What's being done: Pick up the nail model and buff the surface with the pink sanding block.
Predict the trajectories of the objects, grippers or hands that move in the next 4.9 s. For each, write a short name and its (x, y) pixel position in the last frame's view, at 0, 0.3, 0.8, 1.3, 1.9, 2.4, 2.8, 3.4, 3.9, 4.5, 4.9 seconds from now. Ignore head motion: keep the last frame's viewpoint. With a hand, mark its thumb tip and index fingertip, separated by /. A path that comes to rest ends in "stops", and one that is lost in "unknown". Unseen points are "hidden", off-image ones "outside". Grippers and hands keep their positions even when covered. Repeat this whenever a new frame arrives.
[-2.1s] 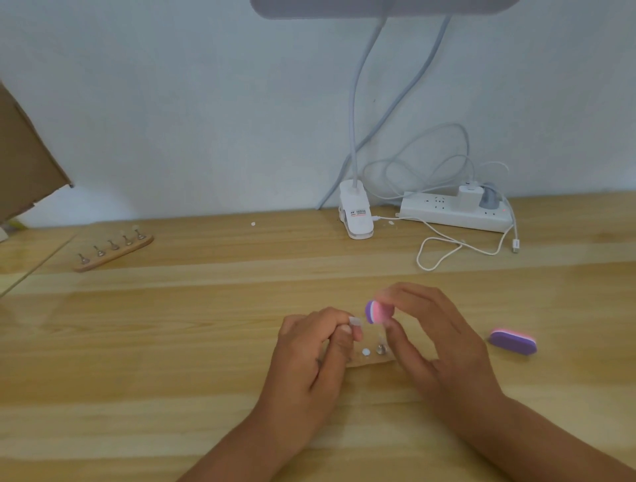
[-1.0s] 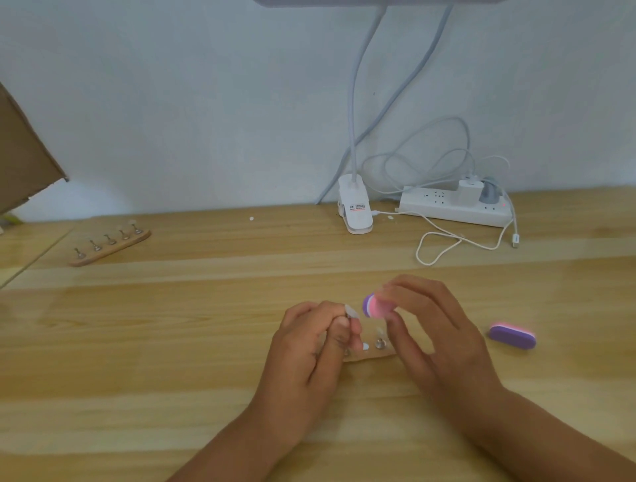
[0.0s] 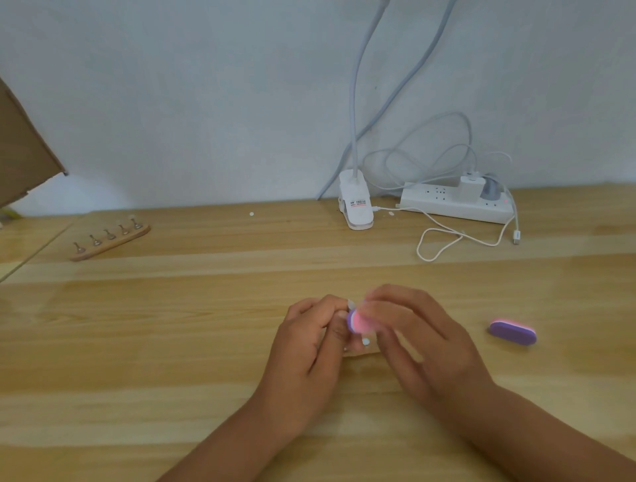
pink and purple sanding block: (361, 320) (366, 309) (367, 307) (363, 310) (361, 309) (360, 318) (370, 303) (353, 330) (356, 331) (404, 273) (402, 275)
clear nail model on metal peg: (351, 305) hidden hidden hidden hidden hidden hidden hidden hidden (364, 316) (365, 335)
left hand: (344, 309)/(358, 336) (357, 310)/(373, 323) (354, 314)/(371, 321) (356, 313)/(369, 310) (355, 315)/(365, 302) (361, 316)/(368, 304) (362, 321)/(370, 306) (361, 320)/(369, 314) (360, 321)/(365, 313) (366, 319)/(373, 319) (367, 337)/(372, 340)
right hand: (386, 317)/(365, 299) (391, 312)/(373, 289) (389, 311)/(371, 289) (383, 313)/(369, 290) (380, 313)/(367, 294) (382, 315)/(365, 296) (389, 309)/(374, 288) (381, 319)/(360, 305) (377, 324)/(359, 312) (405, 287)/(404, 267) (405, 290)/(401, 269)

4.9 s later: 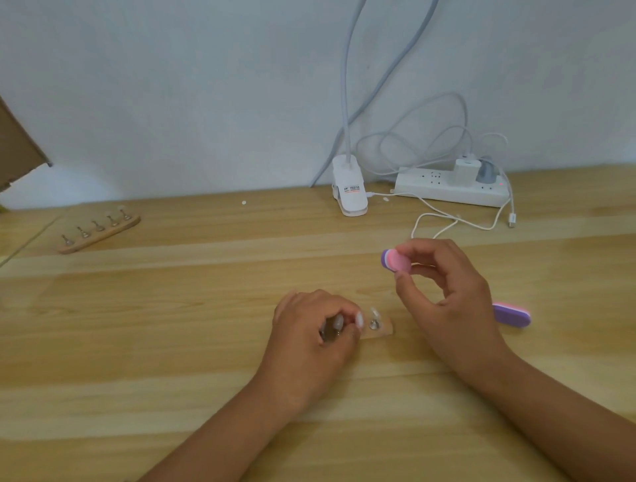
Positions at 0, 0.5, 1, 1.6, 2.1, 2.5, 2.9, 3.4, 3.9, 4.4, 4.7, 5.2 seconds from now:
pink and purple sanding block: (396, 260) (394, 261) (392, 262) (390, 264) (383, 271) (360, 299) (344, 318) (375, 280) (354, 306) (353, 309) (372, 283) (351, 312)
clear nail model on metal peg: (375, 321) (375, 321) (374, 315) (390, 329) (337, 290) (341, 293) (345, 296) (349, 299) stops
left hand: (360, 323)/(365, 325) (384, 327)/(374, 293) (375, 326)/(369, 328) (385, 322)/(384, 331) (334, 290)/(347, 289) (347, 304)/(359, 306) (349, 304)/(353, 316) (349, 301)/(356, 304) (352, 305)/(362, 315) (355, 300)/(363, 305) (352, 302)/(364, 305) (353, 303)/(359, 320)
right hand: (399, 276)/(394, 254) (396, 275)/(393, 253) (394, 278)/(392, 253) (392, 280)/(389, 257) (387, 281)/(381, 263) (379, 298)/(362, 279) (375, 311)/(347, 297) (389, 287)/(376, 268) (380, 305)/(361, 287) (375, 302)/(362, 285) (384, 290)/(374, 271) (377, 303)/(363, 283)

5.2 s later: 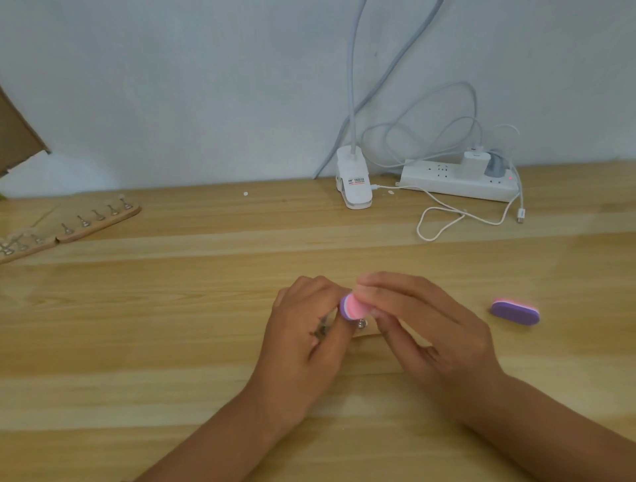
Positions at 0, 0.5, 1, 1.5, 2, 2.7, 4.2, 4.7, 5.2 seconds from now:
pink and purple sanding block: (355, 306) (372, 284) (361, 297) (380, 274) (381, 274) (368, 294) (394, 263) (356, 311) (372, 294)
left hand: (358, 297)/(363, 315) (355, 295)/(365, 314) (354, 295)/(367, 312) (345, 291)/(364, 308) (349, 293)/(369, 306) (347, 295)/(362, 314) (352, 295)/(363, 294) (363, 298)/(368, 303) (359, 299)/(368, 299)
right hand: (382, 298)/(368, 277) (391, 285)/(380, 267) (385, 290)/(373, 273) (394, 280)/(388, 262) (392, 284)/(386, 262) (389, 293)/(367, 276) (408, 271)/(391, 257) (386, 300)/(358, 290) (395, 289)/(370, 278)

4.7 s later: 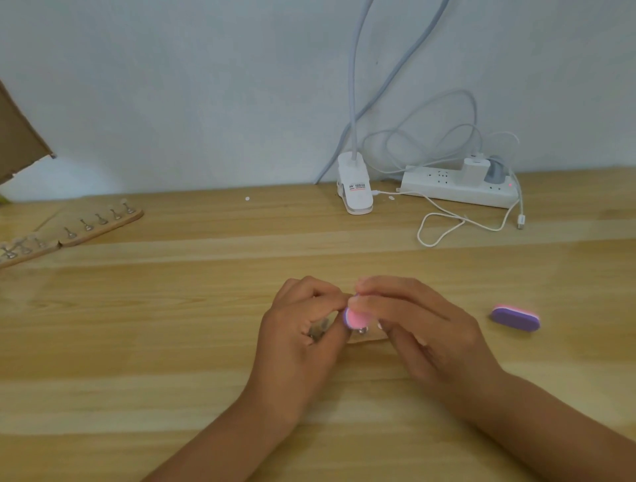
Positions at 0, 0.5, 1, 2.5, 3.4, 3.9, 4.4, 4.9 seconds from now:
pink and purple sanding block: (357, 317) (373, 300) (357, 318) (359, 317) (365, 307) (353, 322) (372, 296) (381, 283)
right hand: (386, 306)/(359, 296) (395, 295)/(371, 284) (387, 304)/(361, 293) (385, 306)/(359, 292) (390, 301)/(366, 287) (387, 309)/(358, 292) (392, 296)/(375, 274) (398, 288)/(381, 268)

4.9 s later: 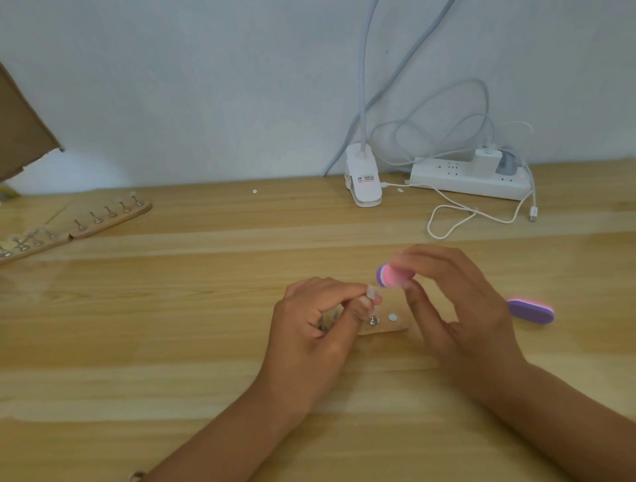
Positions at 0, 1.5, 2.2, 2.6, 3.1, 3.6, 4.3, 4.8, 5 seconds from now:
pink and purple sanding block: (394, 274) (377, 306) (377, 305) (378, 298) (385, 285) (374, 295) (383, 280) (388, 279) (414, 264)
left hand: (371, 295)/(384, 299) (362, 287)/(382, 316) (368, 294)/(389, 307) (368, 295)/(386, 307) (363, 291)/(380, 292) (372, 298)/(380, 294) (367, 296)/(380, 296) (367, 297)/(376, 293) (367, 295)/(373, 288)
right hand: (411, 279)/(394, 259) (403, 296)/(375, 281) (402, 296)/(374, 281) (403, 292)/(376, 280) (397, 293)/(386, 269) (400, 294)/(374, 275) (404, 282)/(384, 264) (408, 279)/(386, 266) (416, 276)/(407, 258)

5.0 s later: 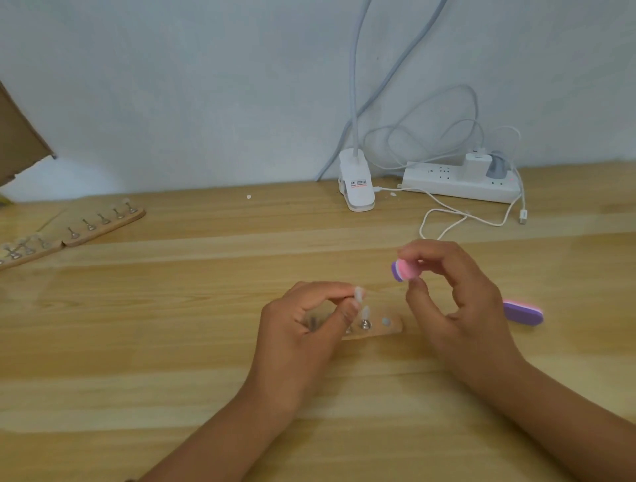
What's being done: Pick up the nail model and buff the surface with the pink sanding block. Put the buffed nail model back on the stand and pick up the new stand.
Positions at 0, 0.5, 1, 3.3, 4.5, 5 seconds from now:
pink and purple sanding block: (405, 268) (397, 312) (435, 291) hidden hidden hidden
clear nail model on metal peg: (358, 295) (353, 304) (391, 289) hidden hidden hidden
wooden nail stand: (353, 333) (353, 333) (353, 332) hidden outside hidden
left hand: (359, 299)/(365, 293) (358, 307)/(355, 287) (384, 329)/(367, 293) unknown
right hand: (408, 280)/(398, 262) (364, 320)/(357, 289) (390, 289)/(393, 280) unknown

